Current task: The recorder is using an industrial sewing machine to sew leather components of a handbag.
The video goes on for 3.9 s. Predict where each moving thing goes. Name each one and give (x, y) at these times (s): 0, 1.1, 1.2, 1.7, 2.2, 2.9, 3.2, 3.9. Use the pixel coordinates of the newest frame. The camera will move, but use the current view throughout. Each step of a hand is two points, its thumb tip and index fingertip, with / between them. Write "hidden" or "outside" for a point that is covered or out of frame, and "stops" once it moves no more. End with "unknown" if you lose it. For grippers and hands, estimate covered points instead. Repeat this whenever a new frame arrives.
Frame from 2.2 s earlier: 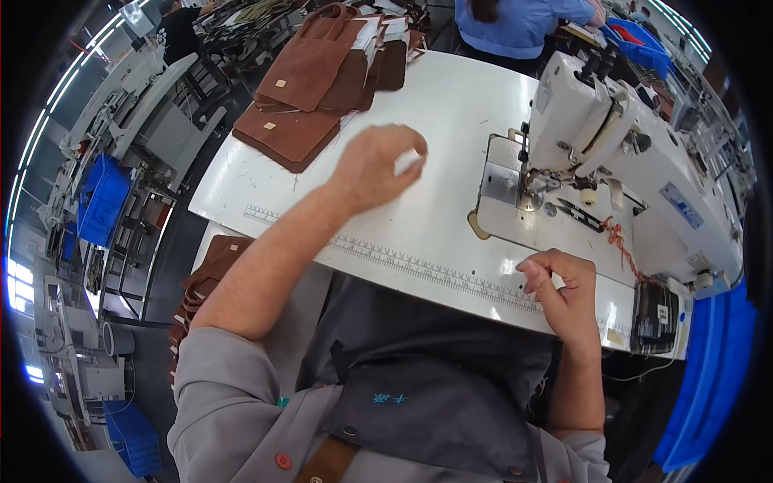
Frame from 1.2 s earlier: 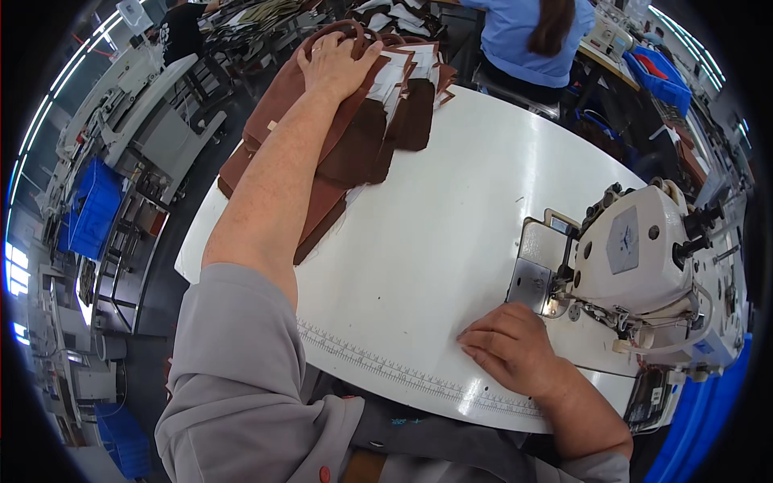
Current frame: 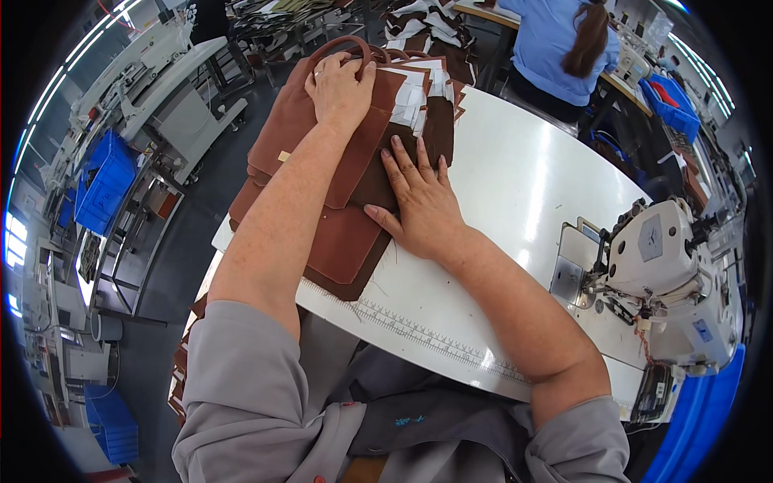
brown leather handbag panel with handle: (320, 127) (250, 83) (229, 105) (503, 337) (513, 336) (522, 337) (525, 337) (521, 350)
black thread snips on an orange cord: (617, 309) (617, 309) (617, 309) (617, 309) (615, 299) (586, 326) (577, 330) (584, 335)
left hand: (372, 68)/(360, 64) (213, 1)/outside outside (551, 268)/(533, 250) (543, 327)/(542, 311) (542, 326)/(542, 312) (542, 339)/(542, 315) (533, 354)/(536, 315)
right hand: (368, 207)/(389, 150) (363, 207)/(386, 152) (368, 224)/(389, 168) (563, 338)/(569, 325) (609, 307)/(614, 293) (576, 325)/(576, 313) (567, 331)/(569, 316) (567, 335)/(577, 320)

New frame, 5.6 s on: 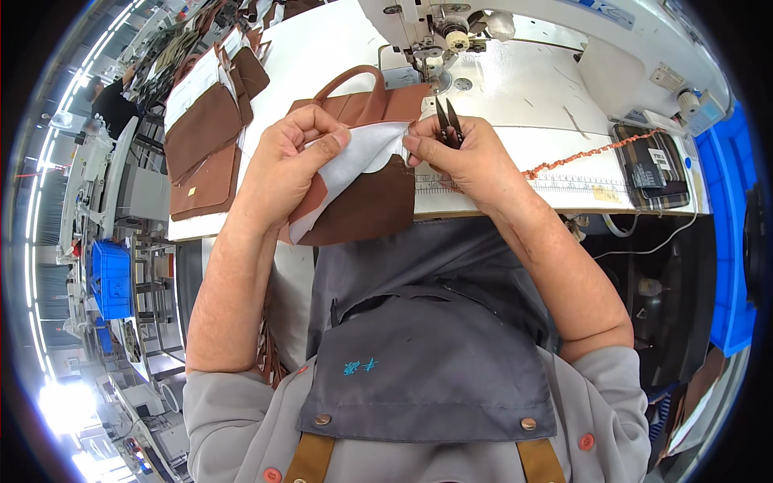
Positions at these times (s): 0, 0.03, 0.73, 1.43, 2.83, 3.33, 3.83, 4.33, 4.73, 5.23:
brown leather handbag panel with handle: (356, 163) (356, 162) (333, 173) (280, 189) (312, 170) (309, 176) (312, 165) (317, 158) stops
black thread snips on an orange cord: (449, 130) (451, 129) (424, 146) (347, 149) (409, 181) (428, 211) stops
left hand: (346, 137)/(346, 140) (344, 136)/(343, 139) (352, 152)/(361, 124) (277, 173)/(283, 162) (372, 210)/(379, 190) (366, 214)/(370, 198) (356, 205)/(376, 182) (361, 191)/(381, 179) (373, 205)/(388, 190) (370, 223)/(383, 201)
right hand: (401, 140)/(405, 151) (401, 140)/(405, 149) (368, 160)/(373, 168) (298, 157)/(294, 190) (412, 185)/(416, 178) (432, 209)/(402, 186) stops

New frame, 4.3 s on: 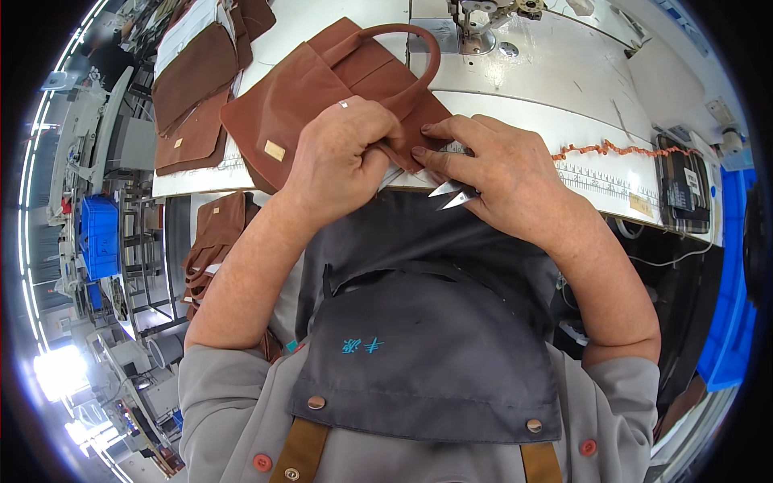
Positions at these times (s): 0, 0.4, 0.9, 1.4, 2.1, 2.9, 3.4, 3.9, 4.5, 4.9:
black thread snips on an orange cord: (460, 192) (463, 191) (462, 193) (421, 157) (425, 165) (422, 168) (419, 165) (420, 160) (411, 165) (434, 152)
left hand: (376, 153)/(402, 141) (388, 170)/(409, 156) (382, 190)/(402, 168) (385, 189)/(387, 178) (391, 192)/(388, 180) (393, 190)/(387, 180) (382, 182)/(366, 176) (379, 185)/(364, 177) (374, 173)/(357, 167) (388, 173)/(393, 160)
right hand: (456, 179)/(433, 157) (456, 180)/(434, 155) (455, 182)/(434, 156) (439, 173)/(431, 141) (427, 170)/(429, 154) (422, 170)/(426, 156) (421, 167)/(426, 157) (418, 168)/(419, 156) (420, 162)/(417, 157) (434, 163)/(438, 141)

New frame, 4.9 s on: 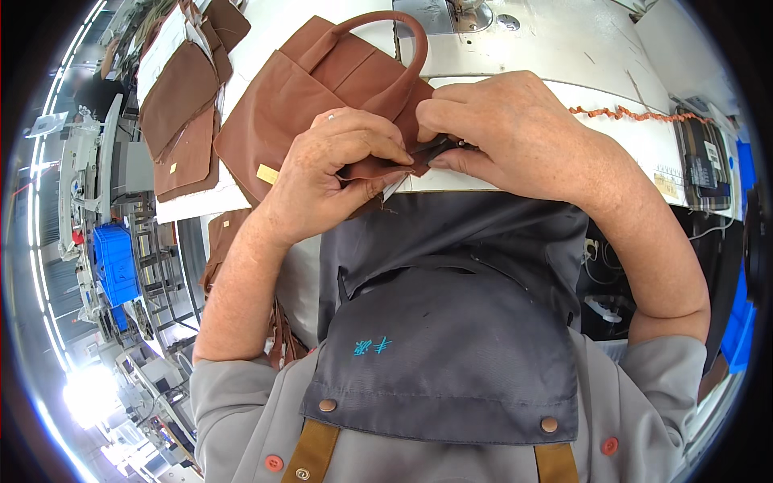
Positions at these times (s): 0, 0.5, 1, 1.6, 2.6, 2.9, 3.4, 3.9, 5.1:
brown leather handbag panel with handle: (314, 111) (333, 130) (331, 131) (335, 129) (335, 135) (334, 132) (336, 132) (345, 124) (336, 131)
black thread snips on an orange cord: (440, 147) (475, 152) (472, 152) (464, 157) (475, 156) (475, 159) (479, 174) (715, 239) (562, 172)
left hand: (392, 175)/(396, 162) (416, 87)/(418, 75) (391, 113)/(402, 90) (399, 84)/(408, 73) (406, 89)/(411, 79) (420, 80)/(412, 77) (415, 85)/(404, 81) (393, 85)/(390, 79) (422, 83)/(411, 73)
right hand: (442, 159)/(443, 135) (482, 146)/(437, 108) (464, 147)/(438, 112) (461, 149)/(446, 116) (455, 150)/(448, 119) (459, 151)/(448, 122) (452, 155)/(446, 121) (730, 211)/(713, 189) (556, 168)/(526, 117)

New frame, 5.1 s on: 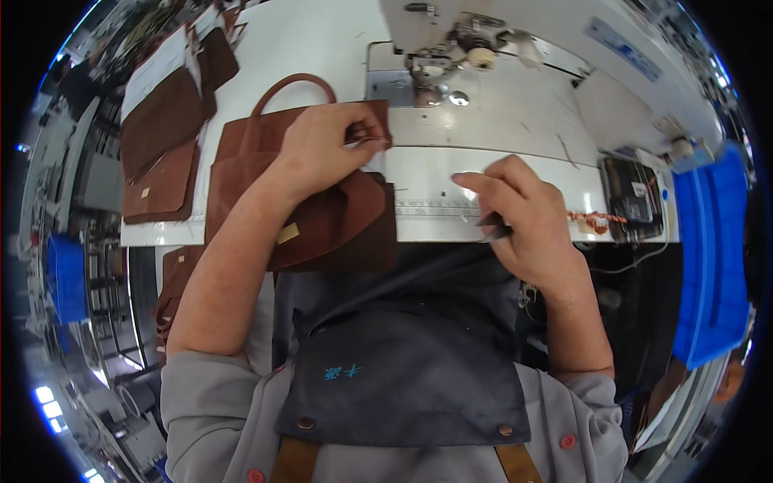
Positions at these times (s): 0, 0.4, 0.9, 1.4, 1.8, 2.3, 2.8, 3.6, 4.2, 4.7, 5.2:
brown leather handbag panel with handle: (302, 184) (303, 187) (302, 184) (305, 182) (304, 183) (304, 185) (305, 184) (325, 159) (330, 151) (332, 149) (339, 141)
black thread snips on an orange cord: (492, 225) (423, 199) (422, 207) (430, 199) (430, 196) (426, 196) (428, 198) (502, 98) (449, 149) (448, 154) (448, 144)
left hand: (379, 148)/(371, 138) (379, 151)/(376, 143) (366, 150)/(372, 142) (369, 177)/(363, 158) (373, 177)/(361, 158) (373, 164)/(365, 152) (366, 179)/(370, 159) (392, 140)/(395, 120) (396, 128)/(408, 106) (393, 134)/(403, 107) (404, 117)/(404, 96)
right hand: (488, 221)/(463, 181) (425, 184)/(393, 161) (421, 185)/(399, 168) (422, 191)/(396, 166) (423, 189)/(398, 168) (422, 191)/(397, 168) (423, 191)/(396, 162) (457, 97)/(443, 93) (448, 138)/(425, 116) (446, 148)/(424, 119) (441, 141)/(423, 107)

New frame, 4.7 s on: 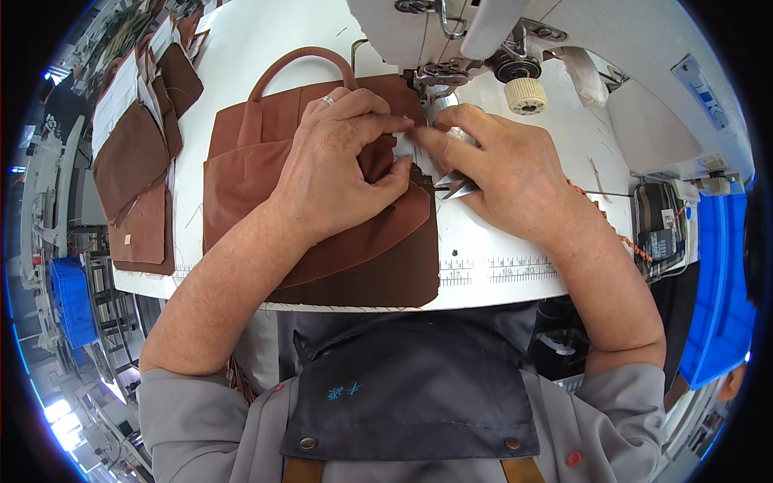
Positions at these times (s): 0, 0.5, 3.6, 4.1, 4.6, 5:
brown leather handbag panel with handle: (318, 187) (325, 175) (331, 158) stops
black thread snips on an orange cord: (460, 185) (460, 171) hidden hidden (470, 182) (462, 159)
left hand: (392, 161)/(403, 127) (405, 139)/(404, 111) (411, 125)/(408, 94) (408, 121)/(406, 97) stops
right hand: (457, 174)/(431, 141) (451, 166)/(429, 125) unknown

